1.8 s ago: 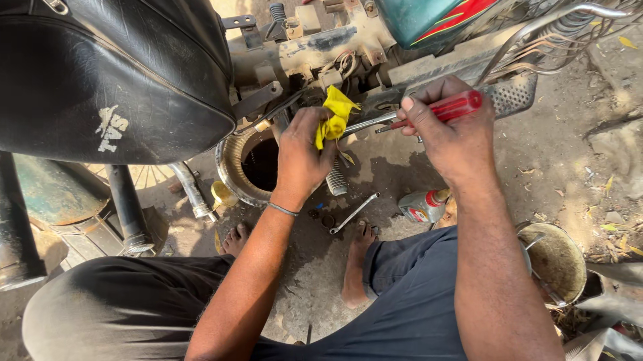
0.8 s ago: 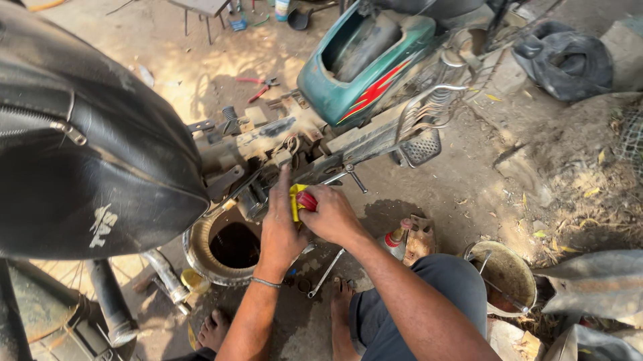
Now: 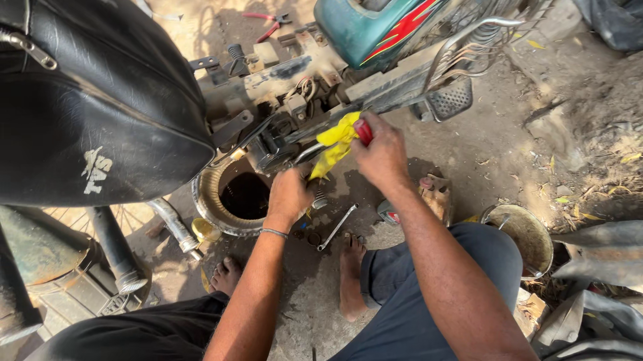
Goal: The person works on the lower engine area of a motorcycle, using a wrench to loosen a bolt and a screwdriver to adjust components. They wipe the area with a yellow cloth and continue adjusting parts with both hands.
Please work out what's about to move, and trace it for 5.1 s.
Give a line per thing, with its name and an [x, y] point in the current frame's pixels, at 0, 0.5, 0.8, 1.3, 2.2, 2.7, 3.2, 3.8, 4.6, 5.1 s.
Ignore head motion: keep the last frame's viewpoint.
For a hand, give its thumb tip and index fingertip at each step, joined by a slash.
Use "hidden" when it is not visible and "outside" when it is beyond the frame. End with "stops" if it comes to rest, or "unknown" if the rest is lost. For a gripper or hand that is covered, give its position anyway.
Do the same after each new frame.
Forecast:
yellow cloth: [337, 140] [308, 139] [291, 130] [286, 143] [301, 137] [297, 139] [275, 149] [273, 139] [268, 137] [280, 130]
red-handled screwdriver: [361, 132] [321, 126] [276, 147] [282, 157] [298, 149] [296, 148] [304, 142] [348, 115] [351, 114] [345, 112]
left hand: [317, 184]/[315, 169] [305, 182]/[297, 170] [288, 180]/[281, 168] [284, 170]/[273, 160] [294, 176]/[287, 167] [292, 174]/[277, 147] [274, 160]/[265, 150] [280, 138]/[278, 132] [264, 148]/[261, 141] [282, 149]/[284, 131]
right hand: [356, 135]/[360, 117] [317, 127]/[325, 120] [284, 150]/[288, 137] [286, 165]/[288, 154] [306, 145]/[310, 137] [294, 162]/[296, 154] [302, 150]/[306, 138] [339, 125]/[346, 120] [344, 121]/[351, 117] [336, 119]/[343, 115]

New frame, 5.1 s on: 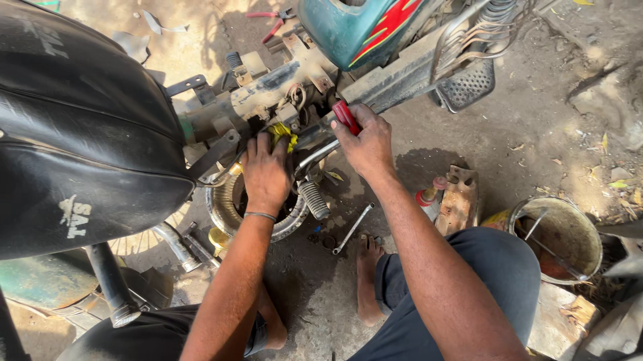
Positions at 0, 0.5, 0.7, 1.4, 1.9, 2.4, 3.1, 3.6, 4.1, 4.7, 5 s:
red-handled screwdriver: [344, 114] [341, 100] [331, 116] [340, 116] [369, 93] [330, 150] [315, 163] [320, 158] [310, 151] [324, 157] [321, 155]
left hand: [284, 157]/[284, 138] [285, 150]/[275, 125] [285, 150]/[279, 131] [292, 150]/[287, 125] [277, 148]/[273, 128] [279, 142]/[266, 126] [297, 151]/[283, 136] [301, 155]/[287, 130] [292, 155]/[281, 139] [293, 148]/[280, 136] [289, 146]/[277, 136]
right hand: [334, 123]/[342, 117] [331, 111]/[335, 107] [330, 103]/[334, 98] [349, 105]/[349, 100] [389, 103]/[384, 99] [344, 165]/[338, 148] [316, 171]/[317, 159] [318, 167]/[321, 159] [311, 157]/[315, 151] [319, 163]/[328, 153] [322, 165]/[325, 154]

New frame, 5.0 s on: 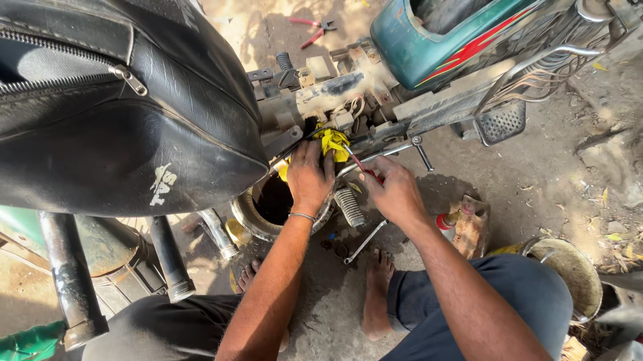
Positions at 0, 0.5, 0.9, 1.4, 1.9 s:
red-handled screwdriver: [361, 166] [350, 163] [360, 182] [366, 171] [354, 157]
left hand: [332, 152]/[322, 141] [332, 155]/[322, 148] [320, 163]/[311, 149] [335, 158]/[329, 133] [336, 161]/[331, 137]
right hand: [361, 175]/[364, 166] [347, 171]/[352, 162] [366, 194]/[364, 180] [372, 183]/[372, 172] [363, 179]/[360, 164]

